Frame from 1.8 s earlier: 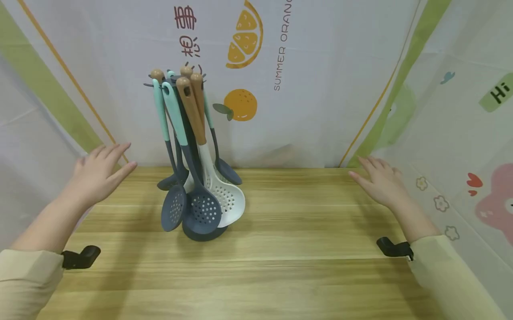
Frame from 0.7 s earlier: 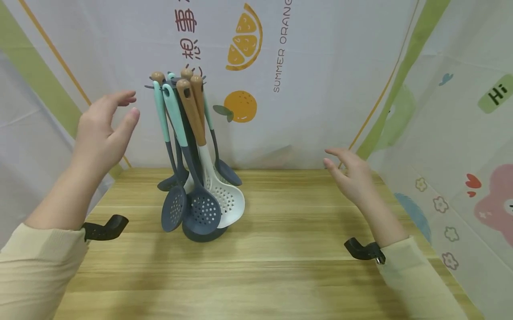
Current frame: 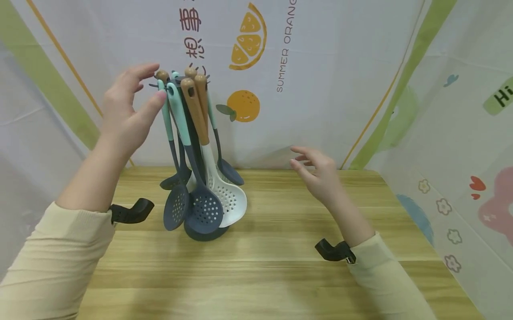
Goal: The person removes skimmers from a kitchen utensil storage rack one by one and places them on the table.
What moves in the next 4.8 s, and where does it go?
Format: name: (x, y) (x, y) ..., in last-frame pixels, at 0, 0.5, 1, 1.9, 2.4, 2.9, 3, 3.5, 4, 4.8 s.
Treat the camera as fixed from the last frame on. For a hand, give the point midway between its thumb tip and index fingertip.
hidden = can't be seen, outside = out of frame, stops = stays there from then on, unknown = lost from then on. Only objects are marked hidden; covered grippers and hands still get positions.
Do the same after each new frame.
white skimmer with wooden handle: (211, 167) (211, 167) (211, 167) (211, 167) (208, 168) (205, 171) (205, 171) (211, 171) (214, 169) (244, 173)
left hand: (155, 77) (169, 72) (169, 77) (166, 80) (164, 80) (162, 80) stops
right hand: (287, 156) (260, 159) (234, 161) (211, 172) (207, 173) (203, 179) (203, 179) (210, 180) (215, 178) (241, 179)

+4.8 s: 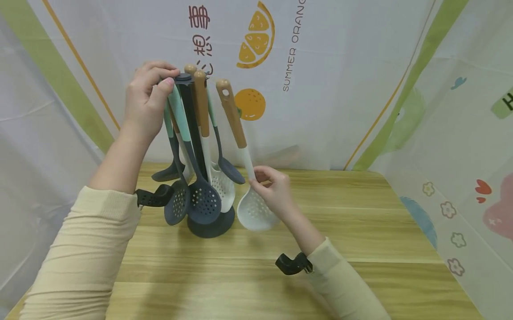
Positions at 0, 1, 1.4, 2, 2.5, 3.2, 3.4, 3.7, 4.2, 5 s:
white skimmer with wooden handle: (249, 171) (265, 180) (267, 186) (270, 192) (270, 199) (264, 210) (263, 213) (262, 216) (260, 219) (257, 226)
left hand: (168, 75) (170, 76) (177, 76) (178, 75) stops
right hand: (246, 177) (260, 186) (263, 190) (266, 197) (266, 203) (260, 214) (260, 216) (258, 220) (256, 224) (255, 231)

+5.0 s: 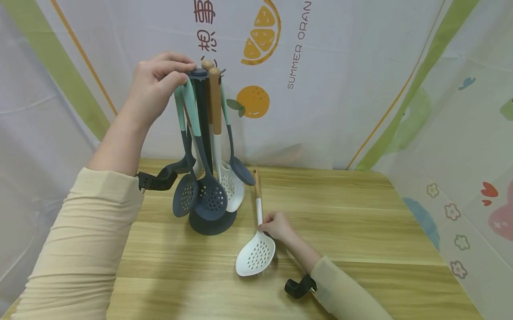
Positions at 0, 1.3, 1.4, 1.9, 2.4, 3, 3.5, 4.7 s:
right hand: (257, 229) (255, 232) (255, 232) (255, 233) (255, 232) (254, 208) (248, 177) (215, 143)

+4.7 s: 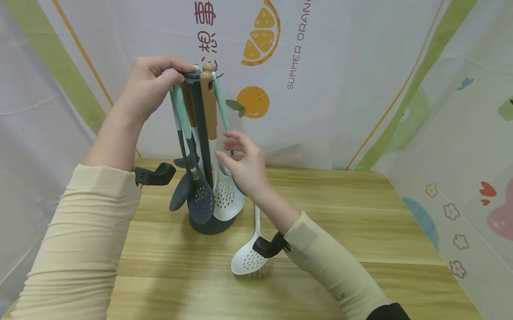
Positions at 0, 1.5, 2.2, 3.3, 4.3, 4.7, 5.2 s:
white skimmer with wooden handle: (216, 162) (217, 166) (221, 169) (245, 176) (272, 181) (279, 184) (290, 186)
right hand: (215, 143) (211, 151) (214, 153) (239, 158) (265, 160) (273, 161) (283, 163)

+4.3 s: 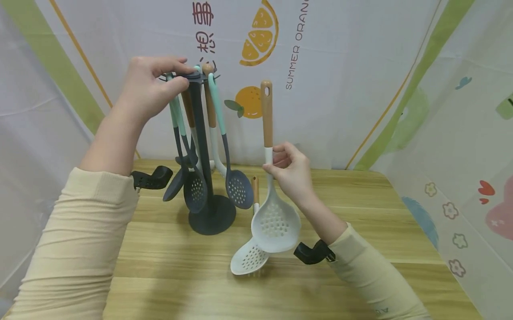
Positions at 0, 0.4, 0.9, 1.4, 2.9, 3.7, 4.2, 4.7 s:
white skimmer with wooden handle: (270, 181) (277, 183) (288, 186) (294, 194) (291, 225) (284, 231) stops
right hand: (263, 160) (271, 161) (282, 163) (288, 170) (285, 200) (279, 209) (275, 210) (275, 212)

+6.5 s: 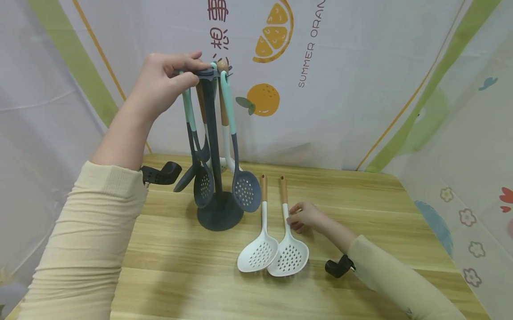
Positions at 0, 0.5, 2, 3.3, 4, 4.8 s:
gray skimmer with mint handle: (236, 155) (236, 155) (236, 155) (235, 162) (234, 167) (232, 169)
left hand: (197, 70) (198, 69) (200, 62) (210, 72) stops
right hand: (285, 218) (285, 204) (252, 169) (231, 164) stops

